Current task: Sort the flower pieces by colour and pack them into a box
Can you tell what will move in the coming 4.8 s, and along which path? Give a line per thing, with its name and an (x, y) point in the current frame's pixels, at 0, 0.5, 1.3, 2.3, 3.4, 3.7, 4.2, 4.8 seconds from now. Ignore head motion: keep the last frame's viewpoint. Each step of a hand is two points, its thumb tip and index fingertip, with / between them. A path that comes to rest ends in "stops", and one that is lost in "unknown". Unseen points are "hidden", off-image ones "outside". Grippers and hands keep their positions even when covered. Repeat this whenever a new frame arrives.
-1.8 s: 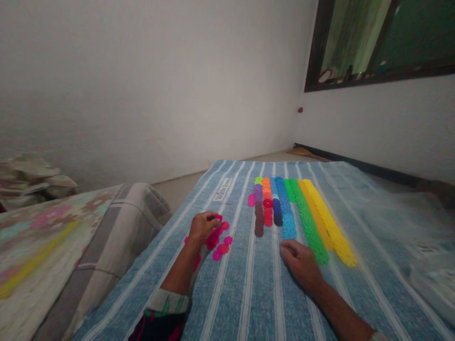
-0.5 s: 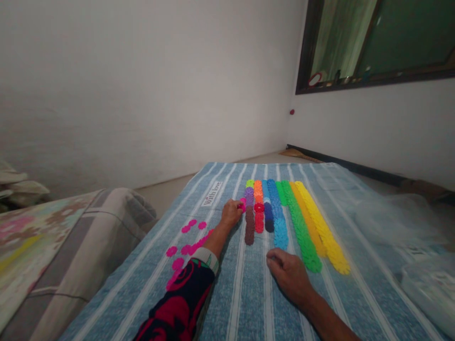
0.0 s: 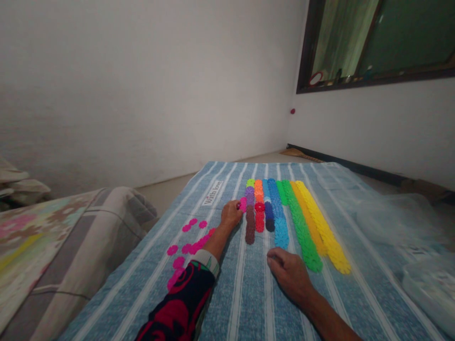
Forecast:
magenta flower piece: (203, 224) (203, 224) (204, 227) hidden (240, 209) (241, 207) (241, 208) (243, 212)
magenta flower piece: (186, 227) (186, 227) hidden (188, 230) (240, 209) (241, 207) (241, 209) (243, 213)
left hand: (239, 211)/(242, 207) (233, 214)/(236, 208) (204, 227)/(202, 229) (190, 230)/(186, 234) (239, 213)/(240, 212) (241, 212)/(243, 211) (240, 213)/(241, 210) (236, 214)/(239, 209)

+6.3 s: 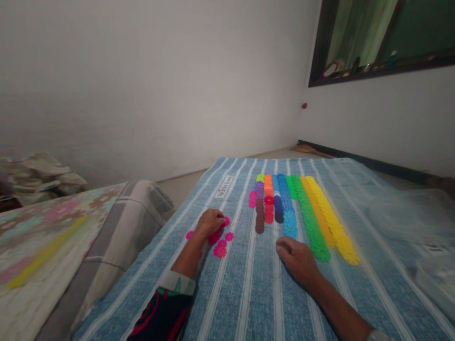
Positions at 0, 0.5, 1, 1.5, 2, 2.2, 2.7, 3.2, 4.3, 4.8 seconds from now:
magenta flower piece: (223, 221) (223, 220) (244, 208) (252, 204) stops
left hand: (222, 221)/(225, 223) (225, 223)/(224, 222) (245, 211)/(242, 210) (251, 206)/(250, 205) (250, 207)/(250, 204) (250, 209)/(251, 207) (249, 207)/(250, 207) (234, 211)/(236, 211) (229, 231)/(225, 232) (229, 238)/(226, 240)

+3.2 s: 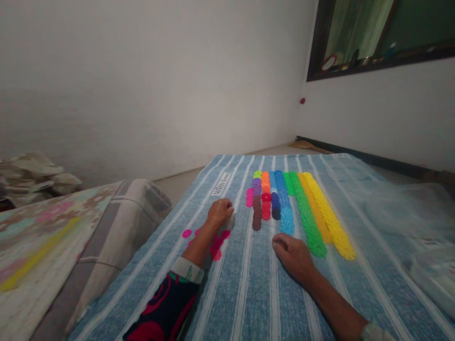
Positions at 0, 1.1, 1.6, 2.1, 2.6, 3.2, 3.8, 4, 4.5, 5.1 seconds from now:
magenta flower piece: hidden (223, 229) (225, 235) (232, 225) (249, 204) stops
left hand: (231, 209)/(233, 209) (226, 229)/(221, 230) (226, 236)/(223, 239) (233, 228)/(229, 226) (248, 207)/(246, 206) (247, 206)/(247, 204) (242, 207)/(243, 205) (218, 215)/(219, 218) (214, 228)/(211, 233) (212, 231)/(209, 236)

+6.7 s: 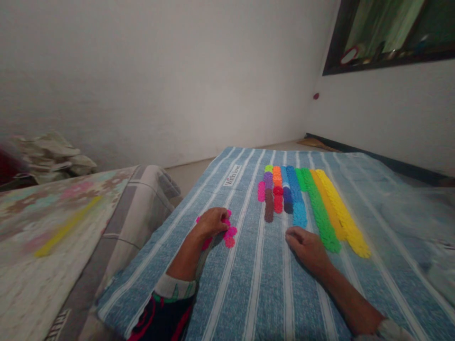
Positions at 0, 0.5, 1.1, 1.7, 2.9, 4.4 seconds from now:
small bunch of magenta flower pieces: (225, 220) (226, 220) (225, 224) (223, 223) (259, 194) (263, 197)
left hand: (225, 227)/(226, 225) (224, 228)/(227, 227) (223, 230)/(227, 232) (226, 229)/(224, 228) (256, 198)/(258, 194) (261, 198)/(265, 196)

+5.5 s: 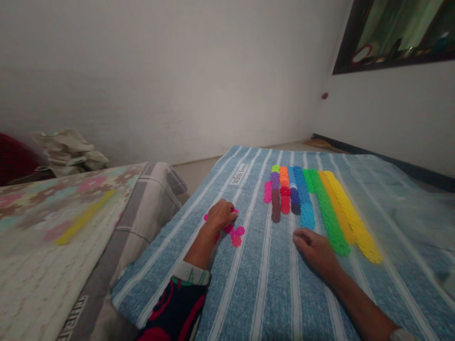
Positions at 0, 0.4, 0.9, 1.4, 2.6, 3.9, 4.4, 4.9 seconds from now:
magenta flower piece: (235, 212) (234, 213) (232, 216) (236, 213) (266, 197) (268, 201) stops
magenta flower piece: (206, 217) (206, 217) (206, 217) (206, 217) (206, 217) (206, 217) (209, 218) (213, 224)
left hand: (235, 214)/(233, 213) (234, 216)/(232, 215) (232, 216)/(229, 218) (235, 215)/(233, 216) (265, 201)/(266, 197) (206, 215)/(205, 217) (210, 219)/(208, 219) (214, 227)/(212, 226)

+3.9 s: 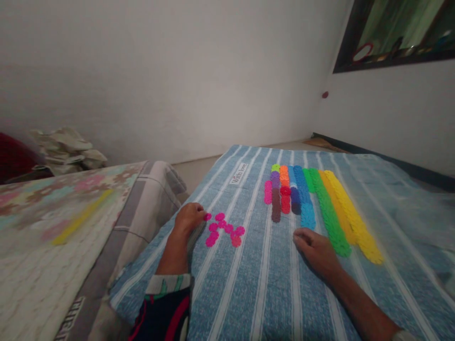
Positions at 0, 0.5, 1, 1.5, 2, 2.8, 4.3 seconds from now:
magenta flower piece: (208, 217) (209, 217) (212, 223) (213, 226) (213, 215) (252, 203) (267, 200)
left hand: (205, 214)/(205, 217) (209, 219)/(207, 219) (214, 227)/(211, 226) (211, 231)/(210, 228) (216, 218)/(212, 218) (252, 204)/(253, 204) (244, 198)/(246, 196)

